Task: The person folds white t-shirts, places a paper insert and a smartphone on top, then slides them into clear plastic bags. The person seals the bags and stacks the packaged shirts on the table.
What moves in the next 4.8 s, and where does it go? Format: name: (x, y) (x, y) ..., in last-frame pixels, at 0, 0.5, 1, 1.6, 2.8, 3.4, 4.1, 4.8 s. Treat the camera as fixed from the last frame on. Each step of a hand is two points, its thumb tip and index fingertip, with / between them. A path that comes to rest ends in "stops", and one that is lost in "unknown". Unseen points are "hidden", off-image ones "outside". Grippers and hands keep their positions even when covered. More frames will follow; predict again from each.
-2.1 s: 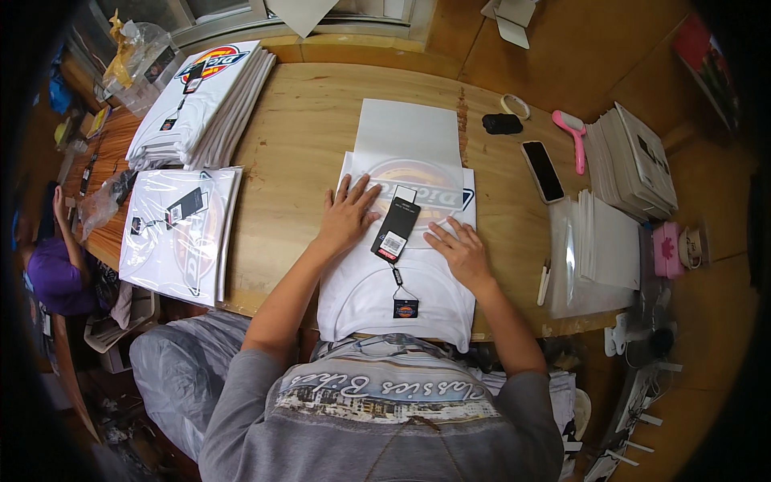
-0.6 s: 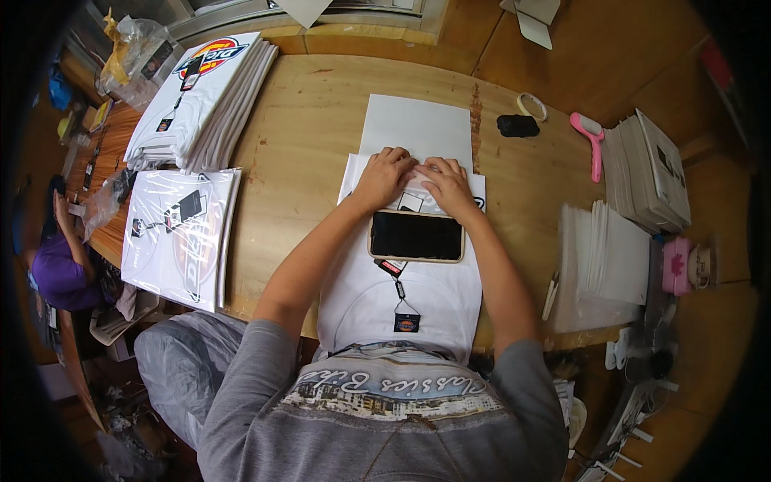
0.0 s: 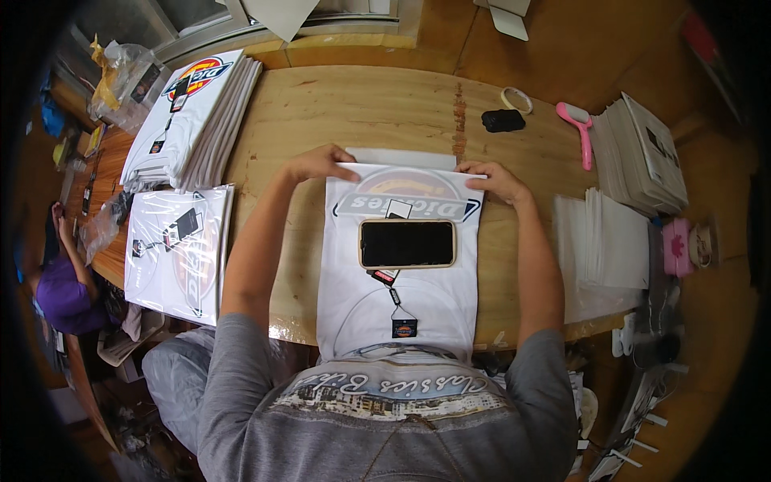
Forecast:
clear plastic bag: (590, 263) (590, 263) (576, 266) (578, 269) (576, 267) (579, 266) (601, 261) (586, 285)
left hand: (356, 182)/(356, 173) (336, 241)/(344, 234) (311, 243)/(309, 231) (305, 254)/(305, 242) (301, 255)/(304, 240) (311, 255)/(317, 241) (402, 278)/(414, 267) (553, 283)/(546, 194)
right hand: (465, 189)/(458, 182) (463, 236)/(450, 233) (566, 276)/(571, 275) (560, 272)/(567, 274) (568, 267)/(573, 275) (573, 263)/(573, 266) (621, 239)/(617, 242) (618, 163)/(610, 165)

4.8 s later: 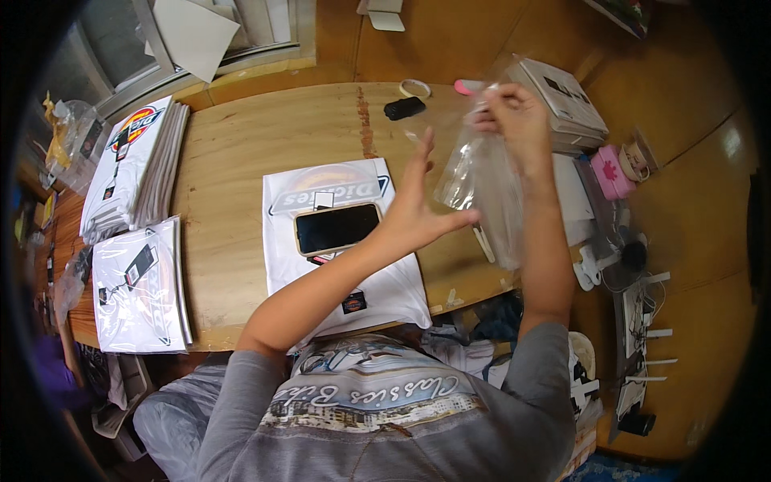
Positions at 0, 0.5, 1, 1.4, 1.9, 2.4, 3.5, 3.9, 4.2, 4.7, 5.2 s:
black smartphone in pale case: (339, 229) (339, 229) (339, 229) (339, 229) (339, 229) (339, 229) (339, 229) (334, 231) (338, 229) (445, 197) (445, 197)
clear plastic bag: (479, 181) (237, 219) (193, 217) (215, 178) (251, 122) (277, 97) (311, 137) (313, 149) (313, 151) (316, 155) (324, 216)
clear plastic bag: (488, 187) (366, 191) (501, 115) (484, 147) stops
left hand: (466, 210)/(431, 135) (159, 113)/(156, 104) (177, 112)/(168, 95) (212, 72)/(204, 70) (164, 87)/(165, 90) (163, 63)/(161, 57) (260, 197)/(260, 195) (269, 221)/(266, 220) (259, 206)/(261, 213) (263, 216)/(263, 219) (271, 299)/(276, 301)
right hand: (488, 89)/(483, 96) (441, 218)/(442, 192) (516, 56)/(521, 55) (319, 91)/(337, 29) (352, 13)/(331, 6) (391, 11)/(376, 8) (392, 173)/(393, 168) (368, 243)/(362, 216) (369, 248)/(351, 215) (404, 196)/(408, 181) (419, 271)/(419, 270)

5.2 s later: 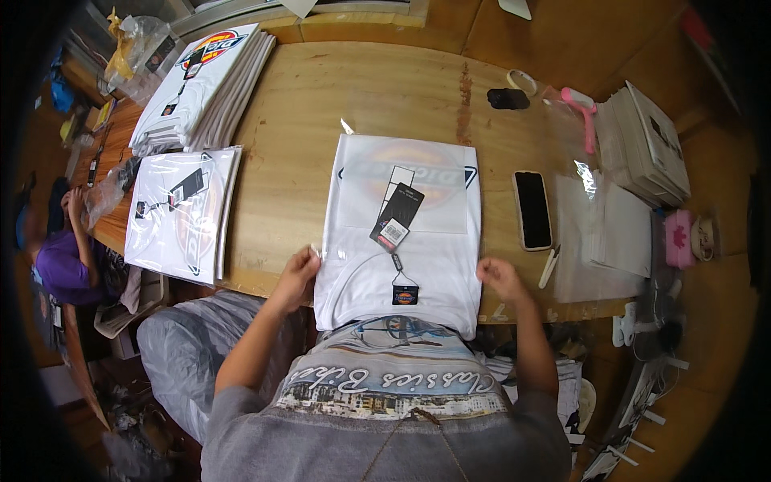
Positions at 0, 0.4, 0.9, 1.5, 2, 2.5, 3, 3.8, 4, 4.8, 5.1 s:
white folded t-shirt with tags: (401, 231) (394, 222) (372, 255) (369, 247) (361, 246) (376, 245) (409, 105) (399, 139) stops
thin white paper insert: (405, 175) (394, 165) (310, 264) (317, 272) (312, 266) (330, 267) (382, 173) (397, 96) stops
clear plastic bag: (401, 187) (393, 222) (375, 252) (374, 244) (364, 243) (379, 242) (413, 105) (398, 140) (397, 139) (402, 154) (403, 153)
left hand: (320, 256)/(324, 259) (318, 322)/(320, 327) (410, 192)/(415, 169) (405, 225)/(403, 198) (408, 235)/(406, 201) (405, 164)/(397, 147) outside (328, 200)/(316, 184) (325, 203)/(315, 185) (323, 227)/(316, 213) (318, 227)/(334, 209)
right hand: (478, 273)/(477, 272) (474, 302)/(473, 299) (485, 310)/(488, 292) (486, 212)/(475, 207) (426, 203)/(434, 201) (446, 301)/(445, 282) (522, 60)/(530, 47) (373, 219)/(372, 211) (335, 231)/(338, 221) (543, 362)/(545, 360) (502, 239)/(489, 220)

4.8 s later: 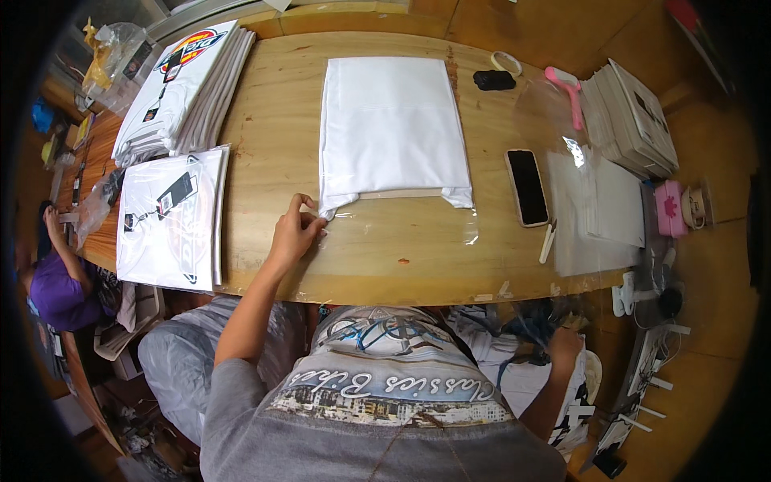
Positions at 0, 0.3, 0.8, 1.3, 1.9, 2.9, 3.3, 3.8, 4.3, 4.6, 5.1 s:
white folded t-shirt with tags: (393, 130) (393, 130) (393, 130) (393, 130) (393, 130) (401, 206) (394, 219) (392, 218) (261, 203) (117, 209) (165, 218)
thin white paper insert: (389, 84) (389, 84) (389, 84) (389, 84) (389, 84) (398, 274) (385, 277) (390, 269) (258, 293) (72, 226) (132, 215)
clear plastic bag: (393, 140) (395, 138) (393, 130) (396, 128) (397, 125) (401, 207) (394, 219) (392, 218) (261, 203) (117, 209) (165, 218)
left hand: (318, 220)/(310, 207) (314, 220)/(330, 201) (319, 189)/(316, 189) (327, 167)/(322, 170) (362, 199)/(347, 166) (321, 114)/(304, 124) (392, 165)/(386, 138) (341, 162)/(310, 150) (185, 229)/(165, 218) (129, 350)/(130, 339) (127, 237)/(103, 248)
right hand: (549, 336)/(550, 333) (499, 217)/(485, 199) (474, 183)/(471, 188) (475, 159)/(478, 163) (385, 191)/(395, 168) (485, 124)/(495, 105) (399, 156)/(412, 137) (434, 142)/(450, 127) (351, 110)/(330, 91) (196, 176)/(190, 158) (213, 122)/(214, 122)

